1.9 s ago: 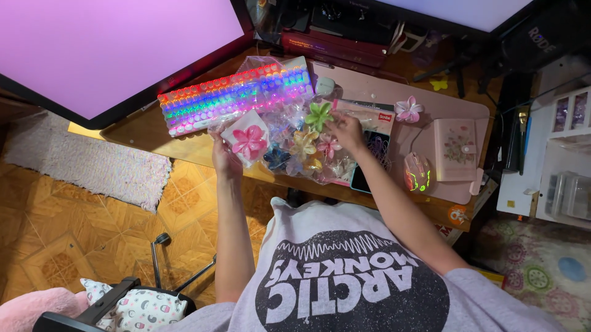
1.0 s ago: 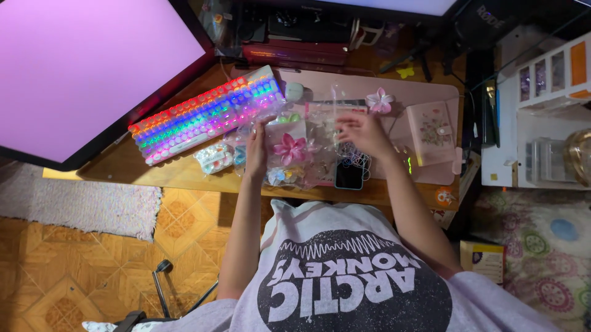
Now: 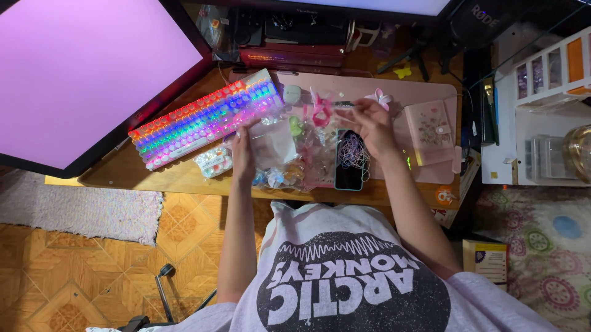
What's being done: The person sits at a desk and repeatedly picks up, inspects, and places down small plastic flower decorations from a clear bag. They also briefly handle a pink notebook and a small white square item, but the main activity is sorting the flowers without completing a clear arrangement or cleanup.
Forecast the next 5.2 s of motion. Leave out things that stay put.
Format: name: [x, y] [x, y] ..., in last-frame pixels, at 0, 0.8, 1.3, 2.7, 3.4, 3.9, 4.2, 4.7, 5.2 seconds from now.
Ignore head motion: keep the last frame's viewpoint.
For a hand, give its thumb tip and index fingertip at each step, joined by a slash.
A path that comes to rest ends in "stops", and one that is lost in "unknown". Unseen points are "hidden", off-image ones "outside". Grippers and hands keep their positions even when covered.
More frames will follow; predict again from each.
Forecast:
dark pink flower hair clip: [319, 111] [348, 123] [345, 123] [333, 115] [340, 113] [365, 108] [340, 122] [315, 148] [308, 151]
clear plastic bag with white square card: [274, 145] [257, 148] [276, 177] [270, 165] [268, 165] [266, 166] [244, 148] [233, 137] [231, 141]
left hand: [242, 125]/[260, 116] [219, 128]/[234, 129] [245, 131]/[256, 137] [233, 132]/[238, 135] [234, 131]/[238, 135] [230, 132]/[236, 137] [208, 139]/[219, 146] [192, 151]/[201, 152] [191, 154]/[200, 156]
right hand: [351, 111]/[352, 103] [351, 117]/[351, 115] [354, 107]/[351, 109] [335, 117]/[337, 112] [347, 118]/[351, 112] [367, 115]/[363, 111] [344, 121]/[344, 119] [317, 149]/[320, 144] [308, 147]/[309, 135]

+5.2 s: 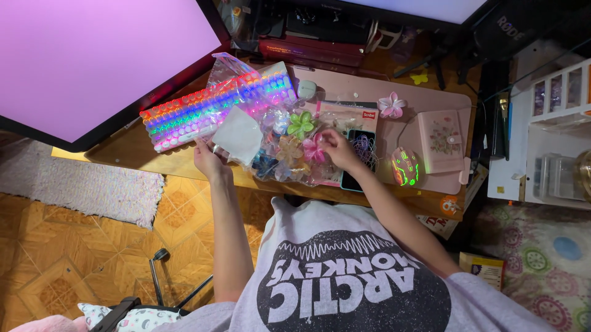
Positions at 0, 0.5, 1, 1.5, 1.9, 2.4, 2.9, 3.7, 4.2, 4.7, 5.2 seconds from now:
dark pink flower hair clip: [315, 148] [338, 130] [321, 139] [313, 147] [313, 151] [310, 150] [318, 153] stops
clear plastic bag with white square card: [238, 132] [247, 140] [249, 140] [251, 140] [250, 141] [249, 141] [260, 135] [377, 132] [397, 178] [391, 175] [389, 162]
left hand: [196, 141]/[206, 143] [205, 138]/[214, 141] [206, 138]/[215, 141] [210, 137]/[217, 140] [209, 138]/[217, 140] [208, 138]/[215, 141] [216, 130]/[224, 135] [357, 129]/[345, 124] [362, 107]/[392, 121] [371, 141]/[375, 135] [356, 143]/[361, 121]
right hand: [315, 145]/[317, 133] [341, 121]/[340, 113] [328, 134]/[327, 119] [310, 155]/[311, 135] [314, 152]/[314, 135] [321, 140]/[322, 139] [352, 122]/[355, 119] [411, 132]/[432, 121] [438, 148]/[444, 129] [416, 153]/[424, 128] [396, 161]/[405, 128]

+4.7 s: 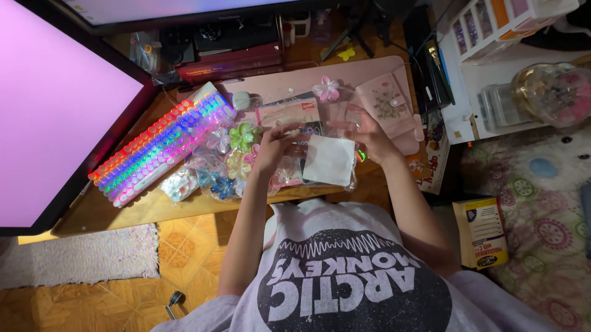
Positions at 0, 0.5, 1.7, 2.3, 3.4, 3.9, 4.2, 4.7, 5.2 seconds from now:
clear plastic bag with white square card: [329, 159] [320, 149] [174, 241] outside outside outside [27, 223] [118, 183] hidden
left hand: [298, 133]/[302, 126] [286, 139]/[284, 116] [208, 206]/[214, 208] [104, 300]/[115, 279] outside/[5, 287] outside/[28, 249] [54, 208]/[76, 196] [132, 178]/[127, 166] [144, 171]/[151, 163]
right hand: [342, 131]/[347, 104] [325, 145]/[324, 111] [183, 239]/[176, 216] [88, 301]/[102, 301] outside [17, 268]/outside [78, 223]/[62, 214] [138, 184]/[131, 177] unknown

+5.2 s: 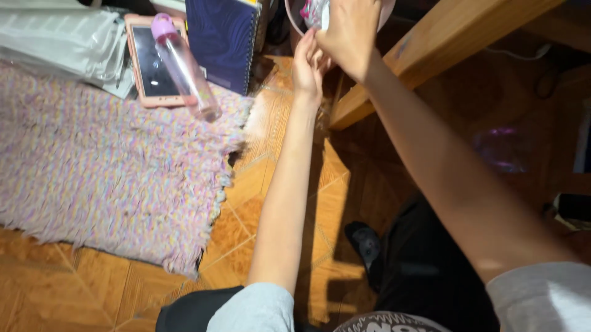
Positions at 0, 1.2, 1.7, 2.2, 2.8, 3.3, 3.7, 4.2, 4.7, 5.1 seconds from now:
left hand: [304, 41]/[312, 29] [291, 40]/[299, 31] [291, 40]/[301, 29] [254, 80]/[259, 79] [204, 45]/[224, 59] unknown

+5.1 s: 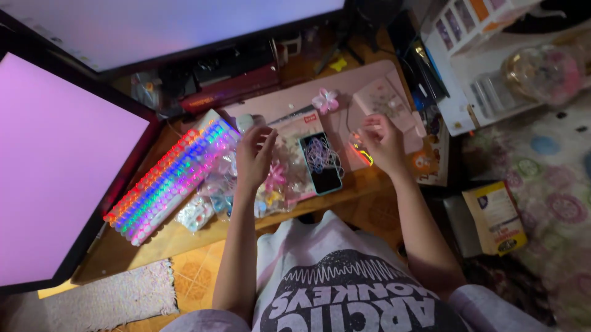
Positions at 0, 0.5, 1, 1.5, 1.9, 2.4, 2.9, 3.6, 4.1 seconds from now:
pale pink and white flower hair clip: [325, 101] [328, 106] [329, 106] [313, 130] [305, 138] [301, 141] [319, 132] [326, 101] [327, 91]
left hand: [276, 131]/[276, 133] [272, 144]/[271, 148] [265, 156]/[265, 158] [328, 154]/[296, 124] [309, 151]/[302, 130] [304, 149]/[289, 134] [328, 151]/[303, 125] [330, 107]/[320, 102] [343, 114]/[329, 96]
right hand: [360, 133]/[366, 121] [331, 120]/[342, 102] [323, 120]/[329, 96] [301, 147]/[314, 117] [315, 127]/[310, 127] [309, 138]/[306, 130] [328, 132]/[331, 124] [380, 127]/[395, 101] [388, 123]/[404, 112]

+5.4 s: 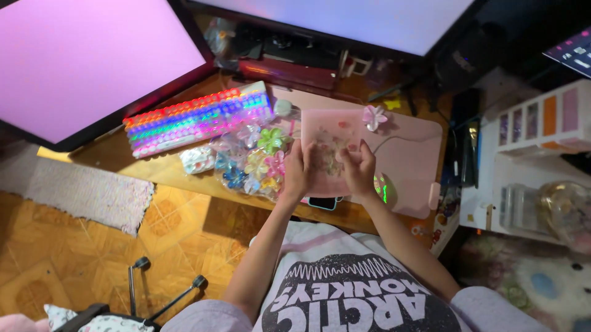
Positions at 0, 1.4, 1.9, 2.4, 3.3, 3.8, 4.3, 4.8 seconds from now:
pink floral notebook: [331, 152] [284, 123] [293, 112] [347, 144] [406, 177] [400, 170] stops
empty clear plastic bag: [220, 39] [238, 43] [213, 47] [298, 71] [335, 119] [335, 116] [270, 107] [227, 113]
left hand: [314, 144]/[309, 151] [249, 58]/[243, 63] [209, 79]/[195, 79] [269, 103]/[267, 103] [317, 124]/[319, 130] [302, 131]/[301, 128] [251, 145]/[250, 142] [216, 109]/[223, 119]
right hand: [342, 151]/[348, 151] [282, 136]/[305, 125] [294, 125]/[315, 115] [347, 152]/[364, 147] [406, 176]/[426, 170] [337, 126]/[351, 115] [296, 111]/[291, 112] [245, 131]/[246, 118]

